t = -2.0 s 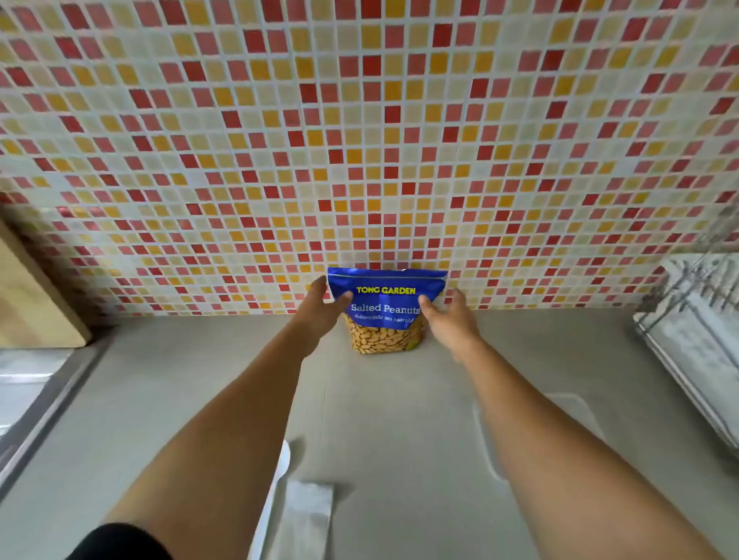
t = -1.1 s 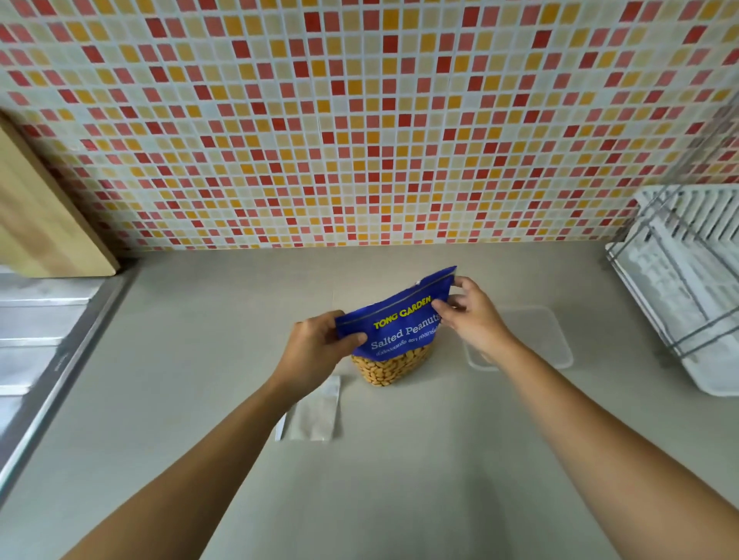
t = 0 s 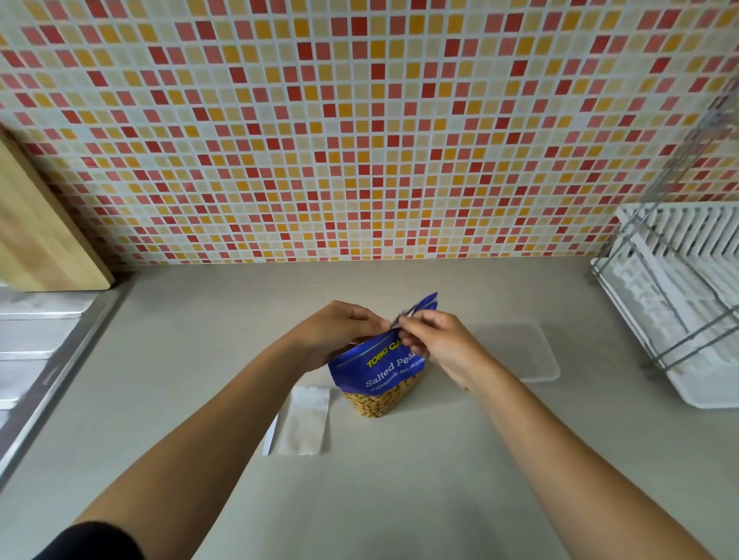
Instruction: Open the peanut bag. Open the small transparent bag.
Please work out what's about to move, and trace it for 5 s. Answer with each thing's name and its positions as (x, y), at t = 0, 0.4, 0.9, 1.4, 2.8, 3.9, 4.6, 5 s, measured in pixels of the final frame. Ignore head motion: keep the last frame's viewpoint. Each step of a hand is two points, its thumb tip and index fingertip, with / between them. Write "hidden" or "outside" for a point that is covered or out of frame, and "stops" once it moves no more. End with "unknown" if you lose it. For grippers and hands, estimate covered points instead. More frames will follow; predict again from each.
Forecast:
blue salted peanuts bag: (382, 366) (385, 370) (387, 373) (390, 367) (381, 332) stops
small transparent zip bag: (305, 420) (305, 420) (305, 420) (305, 420) (305, 420) (305, 420) (306, 421) (357, 397)
left hand: (390, 326)/(389, 331) (383, 322)/(383, 327) (394, 317)/(387, 320) (386, 306)/(383, 305) (336, 302)/(336, 296) (317, 395)/(315, 379) (309, 387)/(310, 385) (338, 389)/(328, 386)
right hand: (399, 317)/(397, 326) (401, 323)/(403, 335) (407, 321)/(409, 335) (420, 326)/(420, 343) (422, 316)/(420, 310) (377, 435)/(394, 403) (381, 446)/(393, 394) (376, 395)/(385, 381)

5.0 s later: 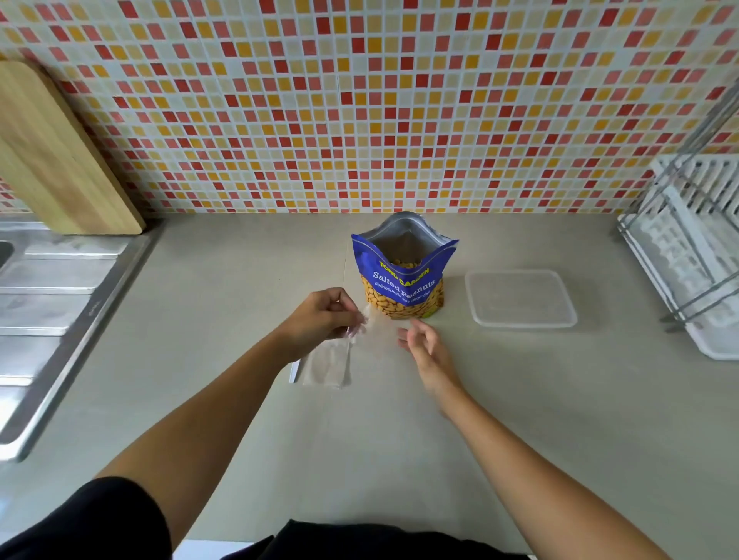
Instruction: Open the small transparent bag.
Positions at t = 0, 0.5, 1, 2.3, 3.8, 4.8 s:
small transparent zip bag: (379, 331) (392, 338) (399, 331) (413, 331) stops
left hand: (361, 322)/(353, 317) (371, 328)/(375, 321) (377, 330)/(381, 327) (383, 326)/(386, 323) (384, 334)/(385, 336) (298, 342)/(286, 348)
right hand: (397, 329)/(404, 322) (400, 340)/(410, 328) (425, 326)/(431, 310) (430, 329)/(445, 306) (383, 366)/(399, 307) (395, 345)/(406, 307)

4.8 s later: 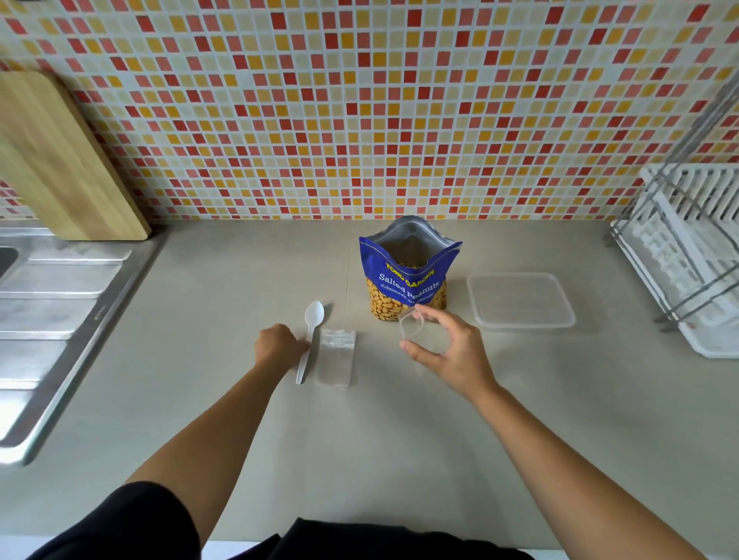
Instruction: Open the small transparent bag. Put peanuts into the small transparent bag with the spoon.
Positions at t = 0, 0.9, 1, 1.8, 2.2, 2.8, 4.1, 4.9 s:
white plastic spoon: (308, 339) (370, 219) (380, 225) (395, 246) (400, 243) (394, 234) (423, 185) (452, 181)
small transparent zip bag: (416, 328) (447, 275) (448, 273) (453, 263) (456, 263) (464, 250) (446, 249) (452, 246)
left hand: (304, 343)/(292, 349) (353, 197)/(354, 202) (367, 197)/(367, 208) (384, 229)/(381, 233) (381, 223)/(382, 231) (354, 214)/(358, 223) (408, 151)/(408, 165) (443, 141)/(437, 154)
right hand: (402, 342)/(412, 306) (427, 279)/(446, 251) (430, 275)/(448, 246) (438, 267)/(453, 239) (441, 267)/(456, 240) (448, 253)/(465, 225) (421, 249)/(438, 224) (427, 241)/(449, 215)

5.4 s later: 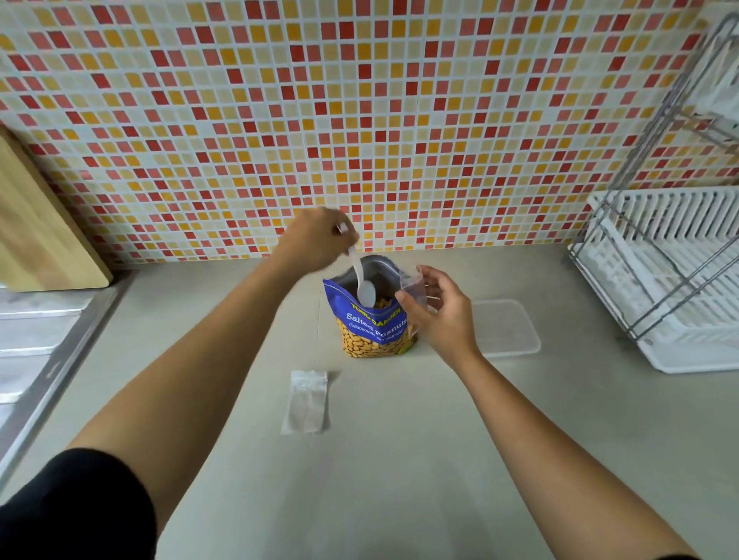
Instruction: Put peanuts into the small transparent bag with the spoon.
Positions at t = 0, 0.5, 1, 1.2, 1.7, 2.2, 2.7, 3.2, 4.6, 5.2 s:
white plastic spoon: (358, 268) (363, 296) (360, 282) (360, 279) (339, 268) (344, 246) (374, 225) (333, 231) (333, 276) (333, 276)
small transparent zip bag: (416, 292) (417, 292) (420, 293) (423, 291) (416, 284) (402, 281) (404, 278) (395, 275) (437, 280) (528, 366)
left hand: (355, 228)/(353, 234) (357, 273)/(354, 278) (339, 260)/(343, 264) (334, 252)/(335, 259) (304, 246)/(306, 246) (312, 217)/(316, 218) (369, 173)/(368, 181) (313, 187)/(318, 193) (444, 302)/(431, 307) (530, 377)/(535, 386)
right hand: (399, 292)/(418, 268) (401, 295)/(418, 269) (404, 298)/(419, 271) (405, 293)/(421, 266) (397, 292)/(413, 262) (384, 289)/(401, 260) (379, 278)/(396, 254) (378, 281)/(396, 257) (440, 261)/(456, 263) (536, 341)/(545, 347)

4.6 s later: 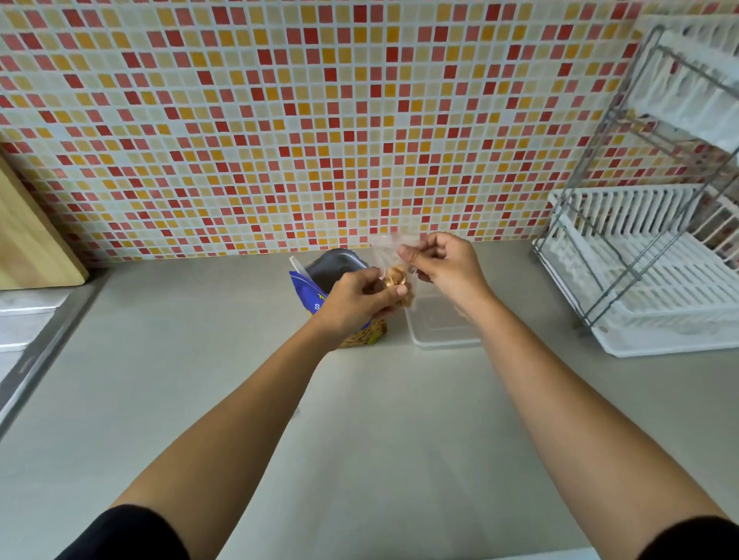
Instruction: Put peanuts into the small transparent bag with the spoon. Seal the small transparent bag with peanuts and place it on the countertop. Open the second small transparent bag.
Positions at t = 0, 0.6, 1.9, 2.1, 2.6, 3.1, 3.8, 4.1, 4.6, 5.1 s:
small transparent zip bag: (396, 269) (487, 351) (488, 387) stops
small transparent zip bag: (280, 389) (280, 389) (280, 389) (280, 389) (277, 390) (277, 389) (294, 367) (324, 368) (362, 349) (362, 346)
left hand: (402, 289)/(393, 295) (488, 361)/(492, 369) (329, 382)/(328, 387) (278, 389)/(267, 390) (262, 406)/(263, 403) (249, 402)/(257, 401) (294, 381)/(291, 377) (303, 367)/(300, 353) (322, 344)/(333, 343) (332, 347)/(337, 336)
right hand: (398, 250)/(412, 253) (494, 327)/(501, 333) (371, 394)/(372, 385) (325, 413)/(339, 385) (319, 421)/(336, 380) (319, 422)/(336, 381) (313, 377)/(318, 369) (344, 362)/(344, 355) (372, 345)/(383, 330) (376, 340)/(386, 324)

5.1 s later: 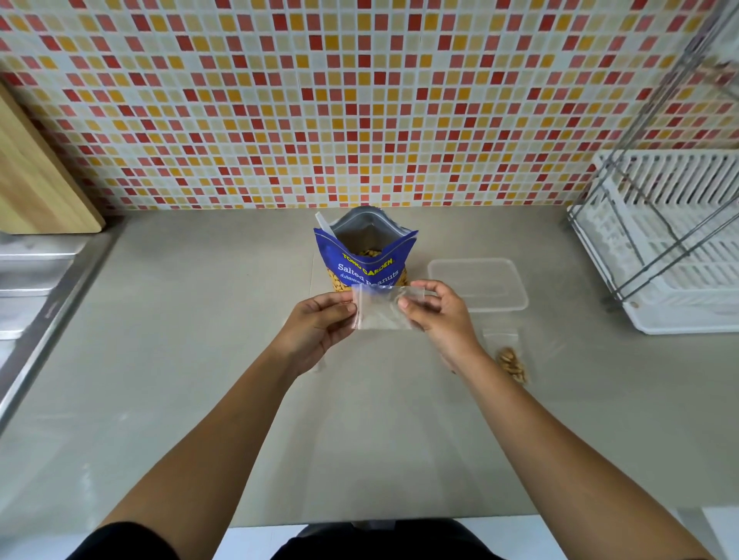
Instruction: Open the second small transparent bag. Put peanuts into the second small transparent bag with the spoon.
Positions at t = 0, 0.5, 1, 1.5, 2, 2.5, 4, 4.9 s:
white plastic spoon: (326, 224) (326, 224) (326, 224) (326, 224) (326, 224) (326, 224) (352, 248) (355, 251)
small transparent zip bag: (386, 308) (384, 309) (386, 309) (386, 307) (386, 305) (393, 296) (402, 249) (405, 245)
left hand: (354, 308)/(360, 297) (355, 310)/(365, 298) (361, 305)/(357, 296) (361, 302)/(373, 299) (350, 307)/(358, 301) (351, 296)/(359, 297) (354, 225)/(346, 227) (348, 224)/(344, 239)
right hand: (399, 303)/(410, 288) (402, 301)/(409, 280) (397, 303)/(408, 294) (399, 303)/(405, 285) (409, 296)/(421, 277) (390, 300)/(412, 258) (382, 252)/(401, 228) (386, 252)/(404, 228)

